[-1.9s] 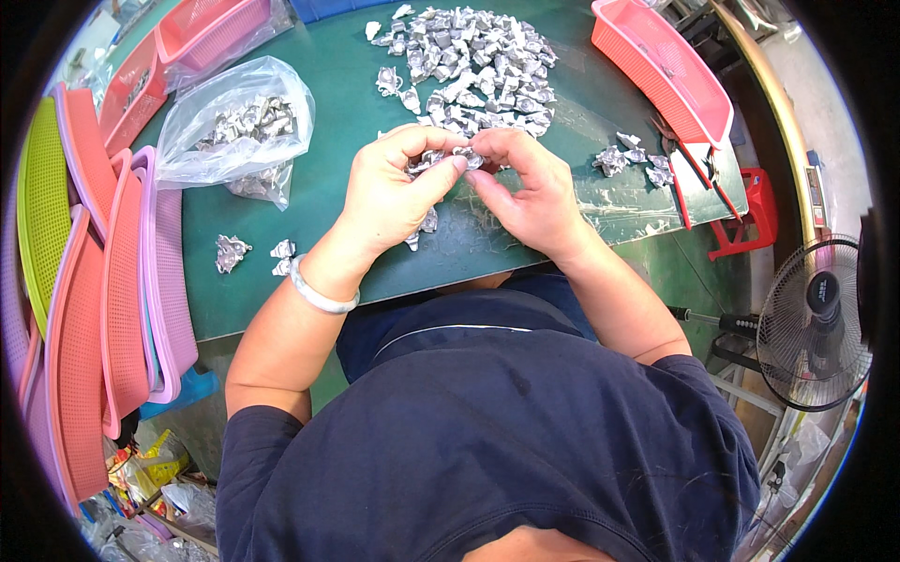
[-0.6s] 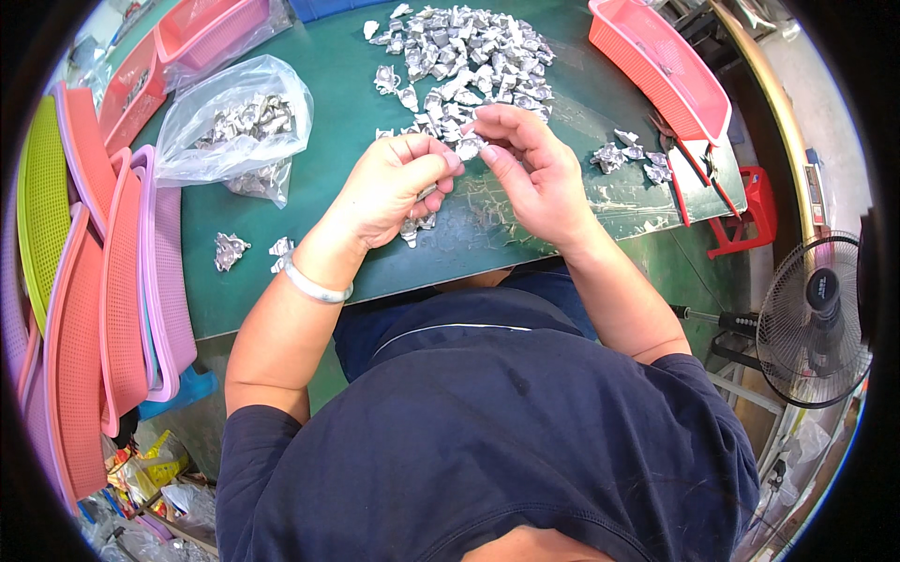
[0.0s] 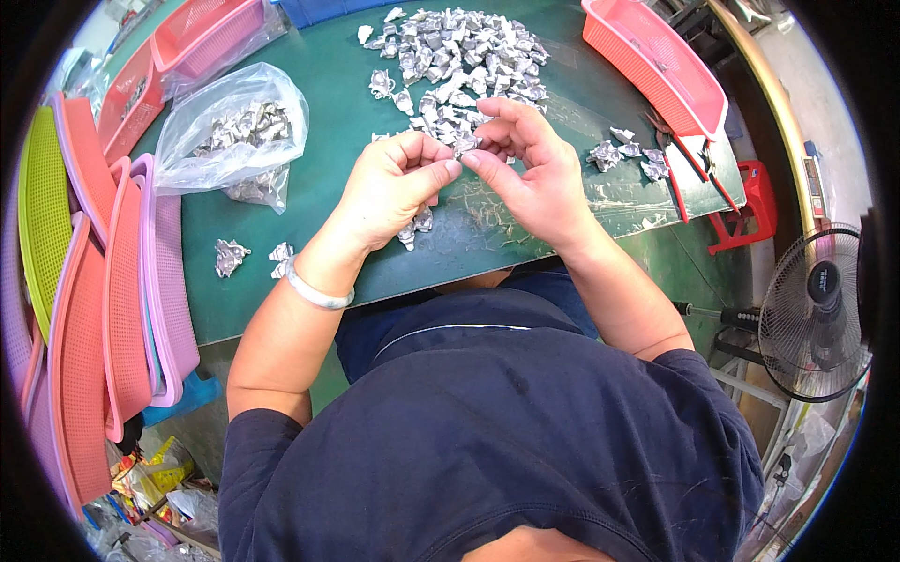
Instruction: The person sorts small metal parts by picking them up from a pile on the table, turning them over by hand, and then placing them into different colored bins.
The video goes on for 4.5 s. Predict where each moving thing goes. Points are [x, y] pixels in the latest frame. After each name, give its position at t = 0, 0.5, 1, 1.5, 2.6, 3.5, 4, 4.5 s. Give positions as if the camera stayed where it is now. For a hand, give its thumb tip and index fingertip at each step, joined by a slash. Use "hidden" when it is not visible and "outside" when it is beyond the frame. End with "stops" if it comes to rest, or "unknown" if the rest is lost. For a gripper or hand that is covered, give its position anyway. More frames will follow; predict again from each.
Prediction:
small silver metal part: [465, 146] [465, 152] [421, 146] hidden hidden hidden hidden hidden
small silver metal part: hidden [497, 158] [497, 158] [498, 160] [466, 152] stops
handful of silver metal parts: hidden hidden [395, 171] [402, 183] hidden [430, 189] [427, 183] [419, 189]
left hand: [457, 169]/[453, 166] [454, 167]/[456, 157] [409, 133]/[420, 132] [428, 147]/[445, 142] [456, 165]/[461, 172] [448, 158]/[461, 168] [440, 149]/[448, 168] [437, 155]/[445, 175]
right hand: [471, 162]/[479, 110] [476, 170]/[480, 113] [519, 155]/[503, 134] [507, 153]/[491, 135] [473, 155]/[467, 129] [476, 161]/[468, 141] [479, 163]/[472, 133] [478, 158]/[469, 131]

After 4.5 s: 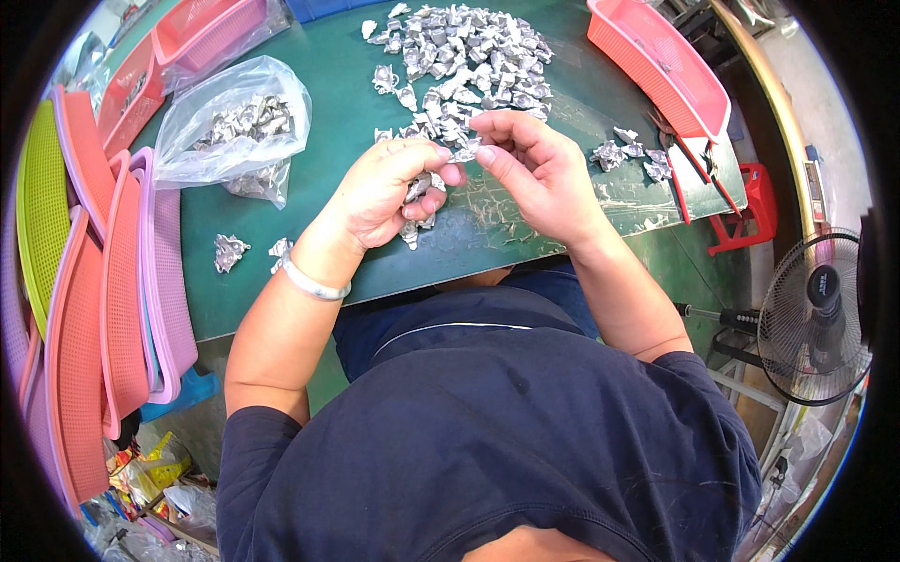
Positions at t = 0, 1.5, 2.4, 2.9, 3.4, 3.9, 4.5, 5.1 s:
clear plastic bag of metal parts: [238, 132] [238, 132] [238, 132] [238, 132] [238, 132] [237, 134] [235, 107] [225, 100]
small silver metal part: [465, 150] [470, 150] [478, 147] [466, 153] [279, 70] hidden hidden hidden
handful of silver metal parts: [422, 185] [430, 195] [422, 191] [418, 189] [237, 91] hidden hidden hidden
left hand: [441, 151]/[449, 171] [456, 163]/[460, 173] [459, 163]/[466, 164] [446, 149]/[447, 151] [266, 71]/[265, 79] [182, 105]/[163, 102] [156, 60]/[144, 66] [282, 136]/[264, 136]

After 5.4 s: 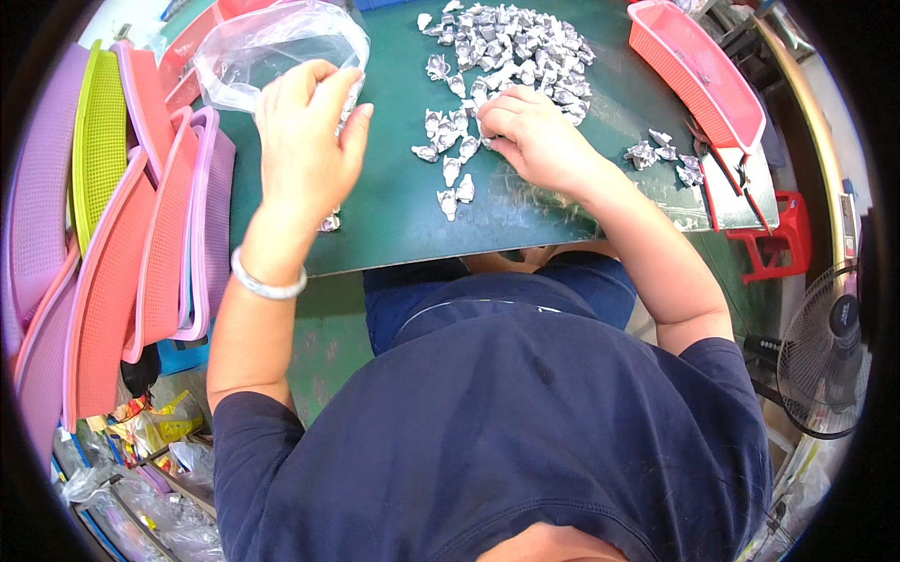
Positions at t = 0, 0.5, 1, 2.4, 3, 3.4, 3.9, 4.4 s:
small silver metal part: [468, 148] [477, 152] [502, 163] [513, 180] [522, 185] [526, 190] [533, 190] [518, 208]
left hand: [362, 108]/[357, 76] [456, 200]/[455, 183] [485, 179]/[486, 182] [489, 175]/[494, 204] [502, 186]/[504, 211] [507, 190]/[514, 216] [513, 207]/[518, 202] [493, 206]/[495, 215]
right hand: [501, 146]/[490, 130] [488, 150]/[476, 133] [513, 174]/[515, 157] [532, 185]/[525, 164] [542, 193]/[530, 165] [544, 195]/[536, 157] [540, 206]/[554, 140] [532, 217]/[539, 153]

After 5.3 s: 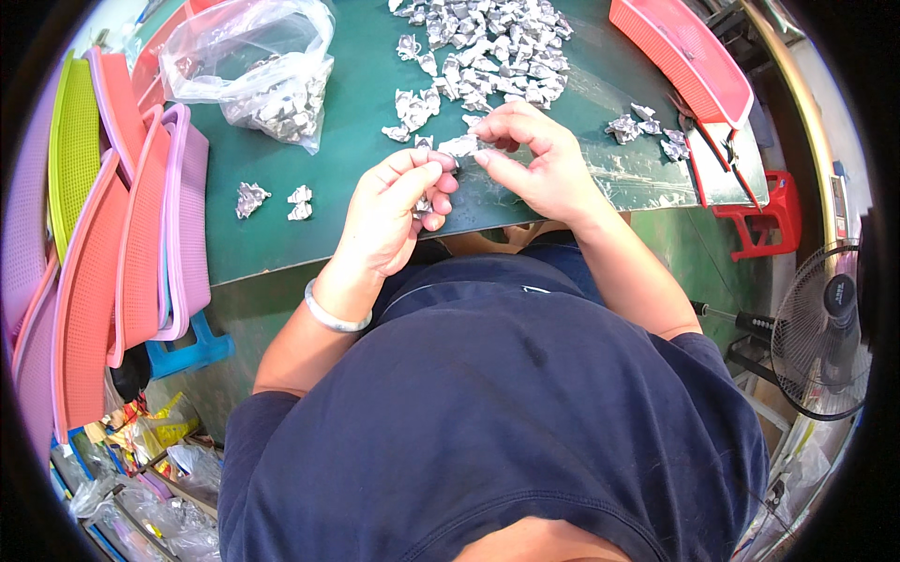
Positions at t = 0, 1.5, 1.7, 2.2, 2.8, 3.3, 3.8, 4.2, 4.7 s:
small silver metal part: [422, 207] [433, 220] [435, 221] [421, 219] [404, 216] [406, 220] [405, 221] [410, 223] [413, 220]
small silver metal part: [458, 146] [475, 168] [477, 168] [485, 169] [417, 196] [413, 208] [412, 209] [417, 210] [420, 208]
left hand: [434, 163]/[446, 167] [453, 174]/[461, 191] [457, 177]/[465, 189] [465, 185]/[472, 180] [397, 180]/[405, 180] [415, 177]/[427, 175] [415, 179]/[428, 174] [422, 182]/[434, 181] [442, 183]/[445, 180]
right hand: [486, 157]/[478, 136] [500, 171]/[482, 149] [505, 171]/[481, 147] [488, 186]/[485, 131] [469, 182]/[473, 154] [459, 169]/[469, 153] [471, 179]/[452, 164] [468, 185]/[472, 164] [475, 181]/[478, 156]

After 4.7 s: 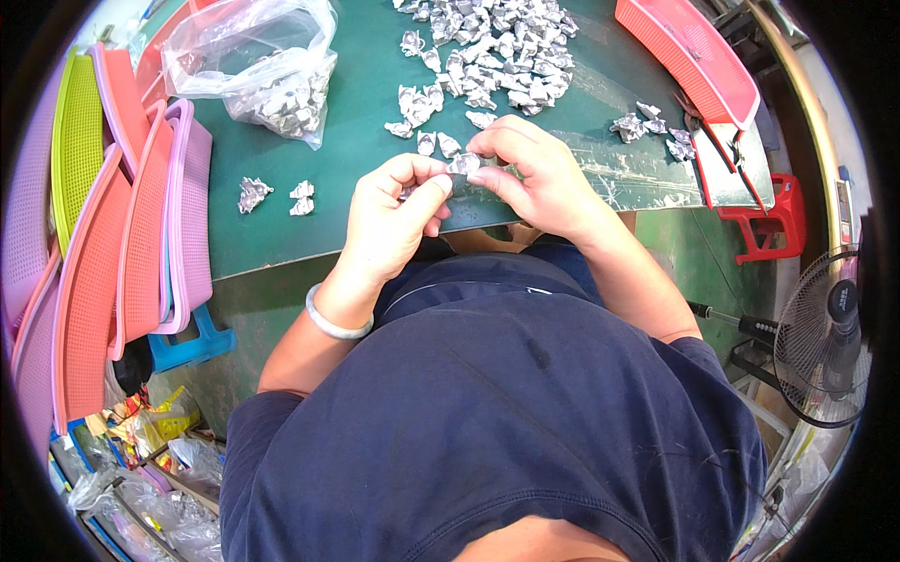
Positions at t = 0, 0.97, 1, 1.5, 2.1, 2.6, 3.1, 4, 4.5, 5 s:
small silver metal part: [415, 217] [422, 211] [422, 211] [423, 216] [434, 216] [436, 214] [401, 205] [411, 213] [417, 218] [422, 221]
small silver metal part: [422, 204] [429, 200] [429, 200] [432, 202] [442, 205] [445, 203] hidden hidden hidden hidden
small silver metal part: [463, 164] [465, 166] [465, 166] [469, 162] [474, 160] [469, 166] [412, 185] [430, 201] [431, 206] [437, 208]
small silver metal part: [449, 145] [449, 145] [449, 145] [449, 145] [449, 145] [449, 145] [449, 145] [458, 158] stops
left hand: [444, 179]/[448, 176] [440, 165]/[445, 176] [440, 164]/[445, 176] [443, 163]/[451, 180] [454, 168]/[462, 180] [451, 166]/[464, 172] [391, 159]/[405, 153] [434, 161]/[442, 163] [436, 162]/[444, 178] [441, 162]/[452, 180]
right hand: [478, 178]/[481, 153] [479, 178]/[480, 150] [479, 177]/[480, 150] [488, 168]/[480, 146] [489, 171]/[481, 135] [480, 183]/[479, 120] [463, 170]/[473, 141] [478, 166]/[464, 139] [477, 159]/[464, 136] [484, 163]/[458, 137]

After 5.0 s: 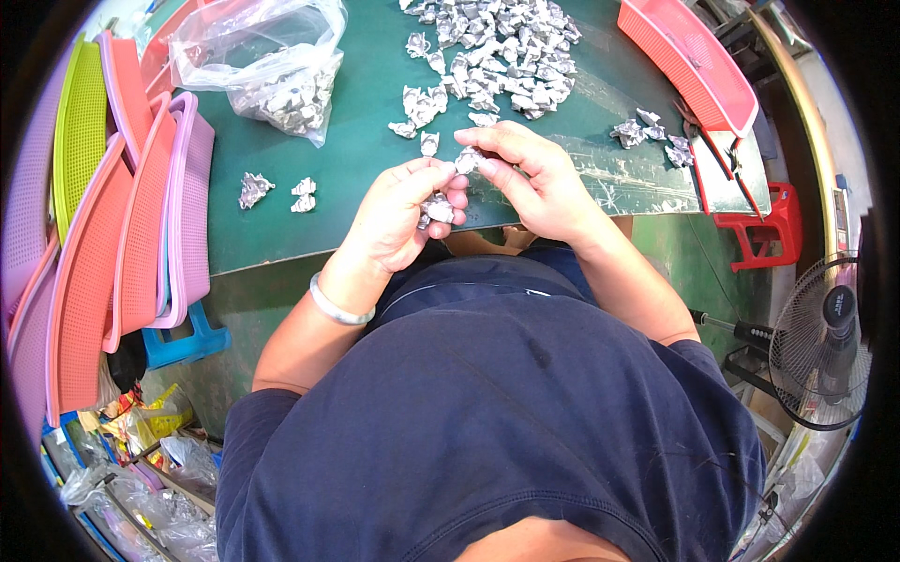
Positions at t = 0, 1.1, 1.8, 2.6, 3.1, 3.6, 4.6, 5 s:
small silver metal part: [423, 221] [426, 213] [376, 214] [411, 213] [417, 216] [421, 220] [420, 219] [396, 216]
small silver metal part: [467, 162] [464, 167] [396, 191] [427, 199] [433, 203] [439, 207] [439, 197] [413, 194]
small silver metal part: [429, 143] [429, 143] [435, 151] [459, 157] [463, 157] [466, 157] [451, 175] [422, 172]
left hand: [444, 162]/[455, 181] [437, 163]/[447, 168] [387, 165]/[398, 156] [432, 155]/[436, 171] [437, 158]/[443, 178] [440, 160]/[449, 180] [425, 156]/[435, 166] [400, 149]/[421, 155]
right hand: [487, 164]/[462, 138] [472, 184]/[469, 125] [450, 153]/[439, 133] [474, 165]/[468, 131] [478, 162]/[472, 129] [486, 167]/[474, 122] [469, 191]/[462, 135] [461, 156]/[451, 132]

